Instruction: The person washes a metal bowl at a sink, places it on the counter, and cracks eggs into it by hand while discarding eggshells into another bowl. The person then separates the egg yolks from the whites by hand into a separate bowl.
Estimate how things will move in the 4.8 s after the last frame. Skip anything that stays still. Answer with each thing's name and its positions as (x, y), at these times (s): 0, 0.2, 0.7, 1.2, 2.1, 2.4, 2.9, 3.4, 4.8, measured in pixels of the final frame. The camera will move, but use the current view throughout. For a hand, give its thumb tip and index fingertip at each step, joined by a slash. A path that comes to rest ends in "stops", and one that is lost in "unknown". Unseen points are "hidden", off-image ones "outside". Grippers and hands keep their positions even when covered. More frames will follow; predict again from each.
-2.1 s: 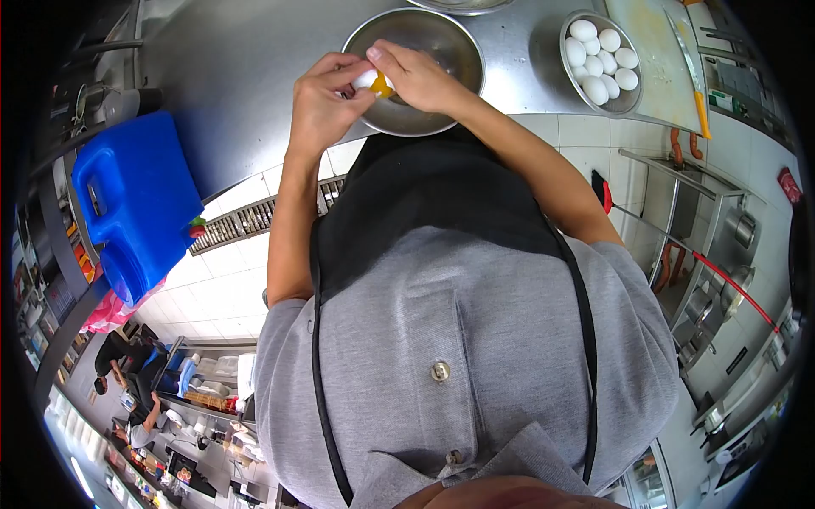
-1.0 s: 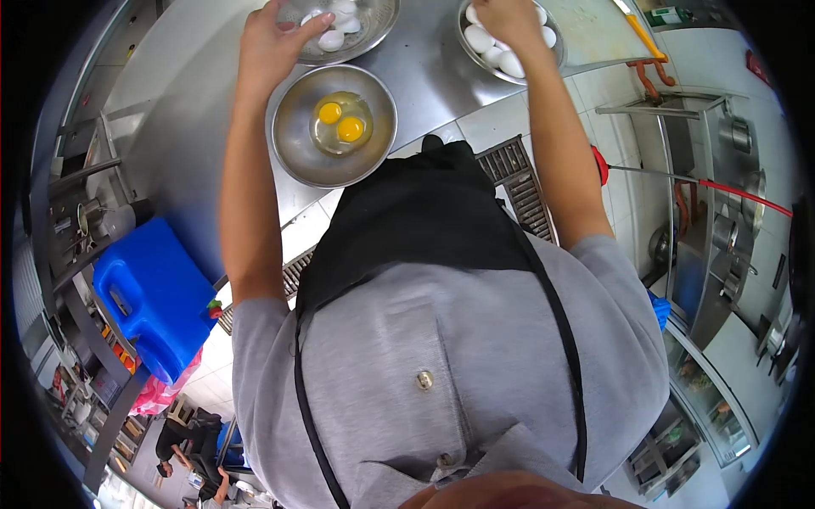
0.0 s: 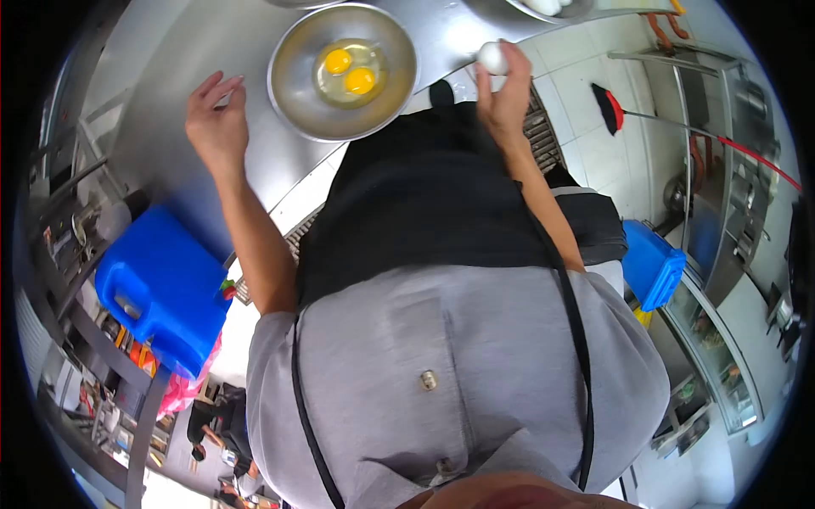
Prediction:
white egg: (494, 57) (486, 60) (367, 36) (299, 67) (320, 61) (323, 42) hidden hidden hidden
left hand: (241, 79)/(234, 79) (227, 95)/(218, 101) (258, 87)/(244, 65) (307, 83)/(290, 53) (316, 59)/(313, 40) (312, 61)/(310, 30) (234, 12)/outside (262, 100)/(251, 89) (267, 112)/(261, 100)
right hand: (475, 66)/(500, 46) (476, 65)/(498, 44) (371, 47)/(363, 28) (291, 55)/(295, 58) (315, 39)/(324, 39) (327, 45)/(319, 26) outside (348, 93)/(321, 94) (353, 104)/(329, 98)

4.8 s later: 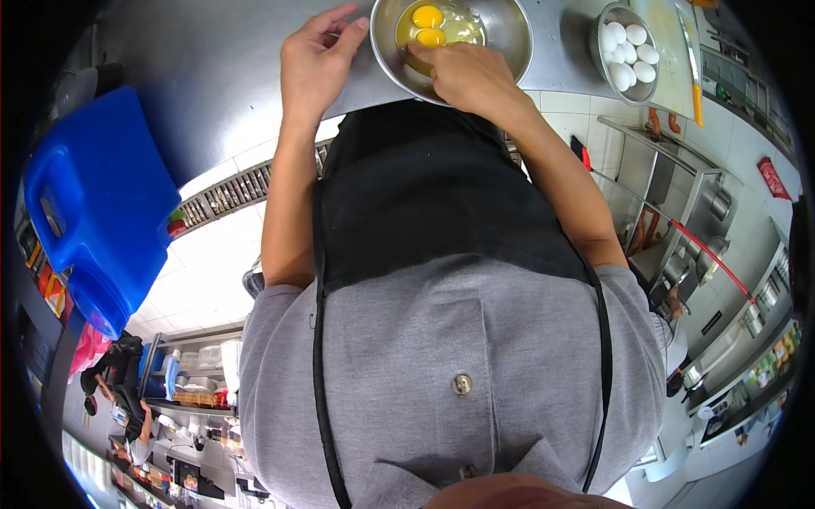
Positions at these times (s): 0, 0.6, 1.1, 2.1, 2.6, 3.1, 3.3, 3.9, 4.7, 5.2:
white egg: (619, 76) (619, 76) (619, 76) (621, 78) (644, 95) (571, 93) (576, 85) (469, 24) (461, 24) outside
left hand: (366, 24)/(359, 9) (382, 37)/(373, 23) (382, 37)/(374, 21) outside outside outside (466, 18)/outside (481, 36)/(495, 10) (439, 34)/(467, 15) outside
right hand: (444, 69)/(414, 50) (466, 102)/(455, 98) (515, 123)/(519, 119) (631, 93)/(640, 86) (634, 87)/(646, 78) (563, 90)/(592, 86) (596, 86)/(574, 66) (488, 5)/(469, 21) (453, 32)/(464, 20) outside

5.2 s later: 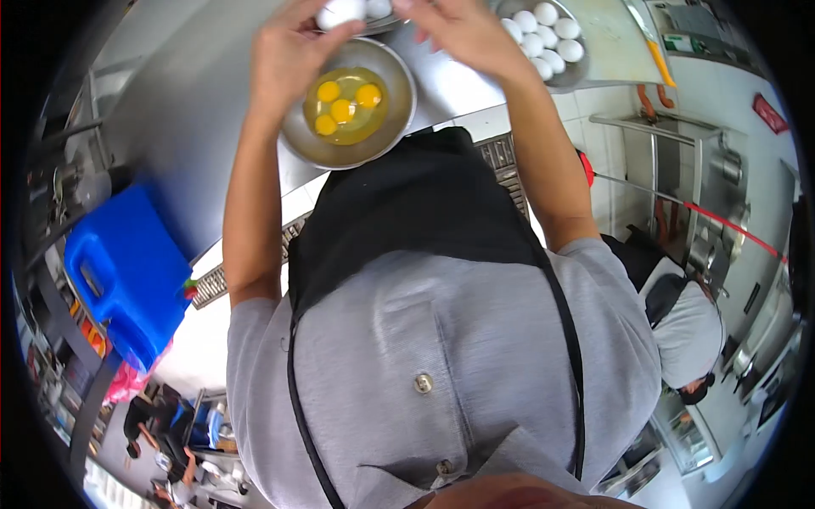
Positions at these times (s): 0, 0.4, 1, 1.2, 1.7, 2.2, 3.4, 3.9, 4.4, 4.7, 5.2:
white egg: (509, 31) (508, 32) (491, 119) (489, 112) (376, 91) (340, 107) (325, 108) (331, 34) hidden hidden hidden
white egg: hidden hidden hidden hidden (561, 45) (561, 45) (561, 45) (561, 45) (576, 53) (547, 73) (493, 114)
left hand: (359, 28)/outside (334, 11)/outside (308, 52)/(276, 31) (319, 61)/(293, 34) (381, 108)/(382, 73) (331, 117)/(334, 95) (313, 124)/(319, 105) (322, 47)/(332, 21) outside (318, 12)/outside (269, 58)/(271, 39)
right hand: outside (512, 43)/(504, 14) (472, 119)/(495, 101) (477, 116)/(492, 97) (380, 61)/(378, 72) (326, 89)/(338, 93) (329, 107)/(344, 93) (356, 24)/(369, 12) (558, 14)/(562, 9) (543, 12)/(552, 9) (476, 110)/(498, 93)

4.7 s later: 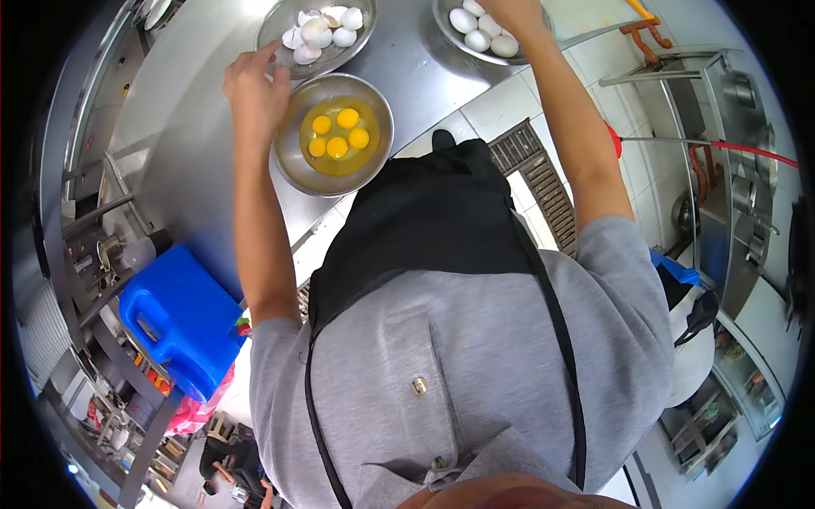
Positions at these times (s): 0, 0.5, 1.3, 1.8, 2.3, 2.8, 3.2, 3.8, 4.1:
white egg: (501, 46) (465, 104) (347, 136) (298, 146) (298, 143) (278, 138) (313, 42) hidden hidden
white egg: hidden hidden hidden (432, 29) (432, 29) (432, 29) (449, 30) (468, 32) (483, 110)
left hand: (278, 67)/(280, 45) (252, 118)/(249, 101) (353, 138)/(350, 103) (325, 141)/(315, 113) (318, 140)/(313, 115) (302, 134)/(296, 104) (326, 59)/(315, 30) (244, 110)/(230, 109) (221, 174)/(203, 159)
right hand: outside (453, 106)/(470, 82) (378, 101)/(368, 108) (316, 109)/(329, 111) (312, 110)/(326, 111) (298, 114)/(307, 98) (406, 11)/outside (474, 11)/outside (468, 116)/(477, 89)

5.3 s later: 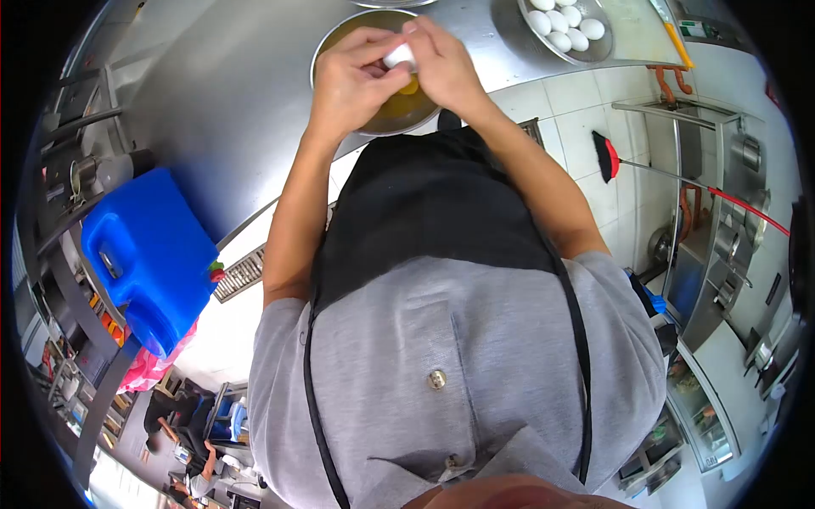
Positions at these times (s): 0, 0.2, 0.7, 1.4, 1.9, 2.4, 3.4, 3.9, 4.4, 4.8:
white egg: (400, 56) (392, 60) (371, 69) outside hidden hidden hidden hidden hidden hidden
white egg: hidden hidden hidden hidden (558, 38) (529, 83) (420, 58) (391, 65) (371, 55) (404, 13)
left hand: (400, 67)/(405, 37) (394, 66)/(397, 40) (363, 78)/(376, 54) outside outside (375, 3)/outside (424, 68)/(434, 41) (386, 71)/(394, 45) (366, 72)/(386, 55) (407, 28)/outside
right hand: (411, 26)/(408, 41) (401, 33)/(403, 46) (374, 53)/(385, 54) outside (548, 16)/outside (516, 86)/(529, 64) (439, 35)/(428, 48) (400, 44)/(403, 55) (389, 60)/(398, 53) (414, 8)/(428, 0)

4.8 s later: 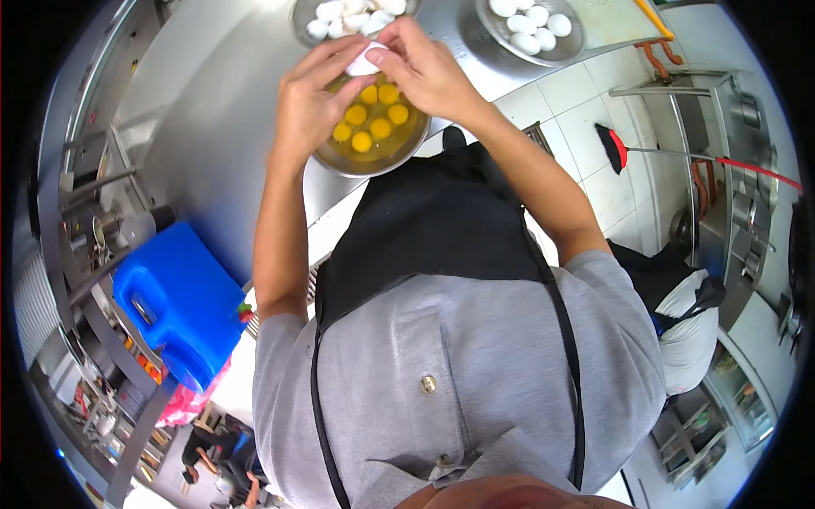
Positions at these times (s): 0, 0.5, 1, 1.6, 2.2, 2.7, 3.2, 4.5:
white egg: (367, 59) (338, 8) hidden hidden hidden hidden hidden hidden
white egg: (503, 5) (503, 6) (518, 62) (459, 91) (351, 112) (334, 112) (337, 14) hidden
white egg: hidden hidden hidden hidden hidden hidden (501, 14) (483, 95)
left hand: (368, 75)/(369, 41) (352, 21)/outside (314, 53)/(283, 34) (401, 94)/(399, 59) (361, 115)/(362, 85) (343, 123)/(354, 93) (360, 33)/outside (343, 101)/(322, 66)
right hand: (368, 56)/(382, 43) (510, 11)/outside (505, 71)/(524, 44) (473, 89)/(452, 79) (363, 84)/(371, 93) (350, 106)/(366, 90) (489, 15)/(495, 4) (484, 100)/(477, 79)

